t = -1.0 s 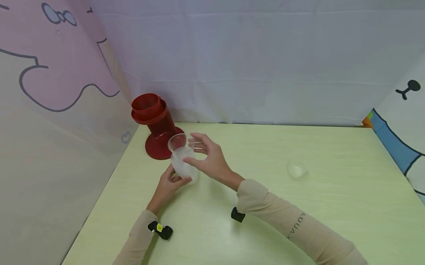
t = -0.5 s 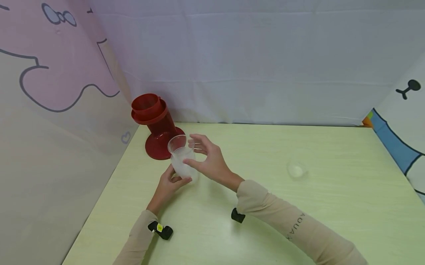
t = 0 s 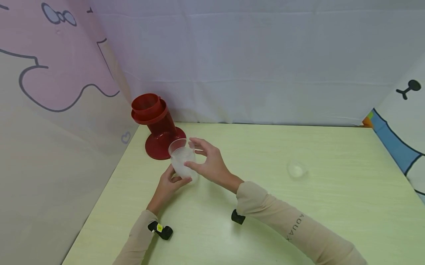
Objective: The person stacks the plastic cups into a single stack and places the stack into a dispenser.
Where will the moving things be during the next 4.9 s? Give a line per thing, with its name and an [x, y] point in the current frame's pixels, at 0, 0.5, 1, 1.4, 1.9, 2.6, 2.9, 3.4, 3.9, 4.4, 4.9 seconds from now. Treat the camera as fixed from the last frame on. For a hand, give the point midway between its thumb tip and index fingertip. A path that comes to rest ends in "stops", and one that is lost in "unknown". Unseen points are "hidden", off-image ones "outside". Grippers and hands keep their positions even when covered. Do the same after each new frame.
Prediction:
right hand: [186, 151] [186, 153] [186, 156] [187, 157] [192, 158] [212, 167] [218, 170] [231, 173] [240, 178] [253, 180] [261, 182]

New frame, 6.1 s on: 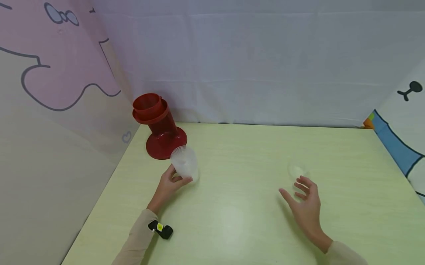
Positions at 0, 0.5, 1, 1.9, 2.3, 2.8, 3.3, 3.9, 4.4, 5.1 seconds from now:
clear plastic cup: [300, 164] [300, 164] [300, 164] [300, 164] [299, 164] [297, 163] [294, 163] [290, 162] [288, 162] [285, 162]
right hand: [290, 184] [299, 179] [302, 171] [299, 165] [298, 166] [296, 165] [293, 164] [290, 164] [287, 164] [284, 164]

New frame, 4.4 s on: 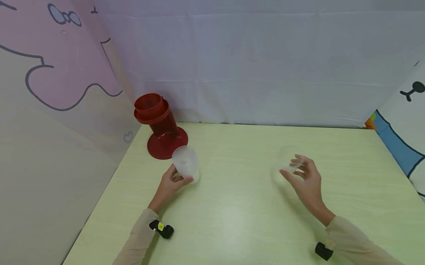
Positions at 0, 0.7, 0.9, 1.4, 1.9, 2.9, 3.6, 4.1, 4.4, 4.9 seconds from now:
clear plastic cup: [289, 162] [286, 161] [285, 161] [282, 161] [278, 162] [267, 161] [260, 159] [256, 157] [252, 157] [246, 156]
right hand: [288, 164] [285, 164] [284, 164] [280, 165] [276, 166] [265, 164] [260, 162] [255, 160] [251, 160] [245, 160]

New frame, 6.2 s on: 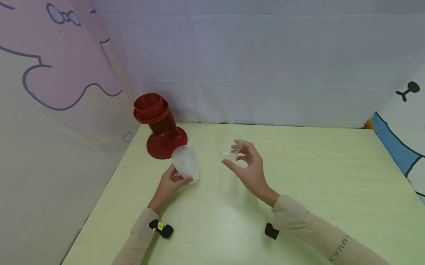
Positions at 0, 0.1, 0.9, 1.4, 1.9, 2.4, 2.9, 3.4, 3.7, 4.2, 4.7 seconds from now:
clear plastic cup: [228, 148] [228, 147] [217, 142] [209, 138] [198, 136] [192, 135] [188, 135] [182, 138] [180, 141] [181, 146] [183, 155]
right hand: [229, 151] [228, 150] [218, 145] [210, 141] [200, 140] [194, 139] [190, 139] [184, 139] [183, 138] [183, 144] [185, 151]

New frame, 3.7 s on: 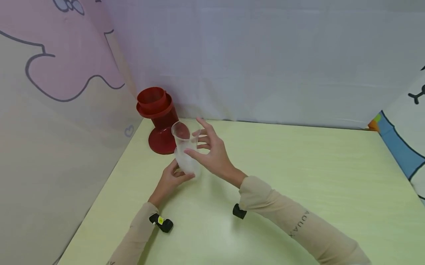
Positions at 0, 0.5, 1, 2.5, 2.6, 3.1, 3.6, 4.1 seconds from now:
stack of clear plastic cups: [188, 162] [188, 161] [189, 160] [189, 154] [189, 154] [187, 148] [183, 143] [180, 136]
clear plastic cup: [187, 138] [187, 142] [188, 152] hidden hidden hidden hidden hidden
left hand: [189, 165] [189, 165] [190, 165] [189, 161] [189, 161] [187, 157] [183, 152] [180, 147]
right hand: [190, 135] [189, 141] [190, 147] [194, 152] [193, 151] [191, 146] [187, 140] [184, 134]

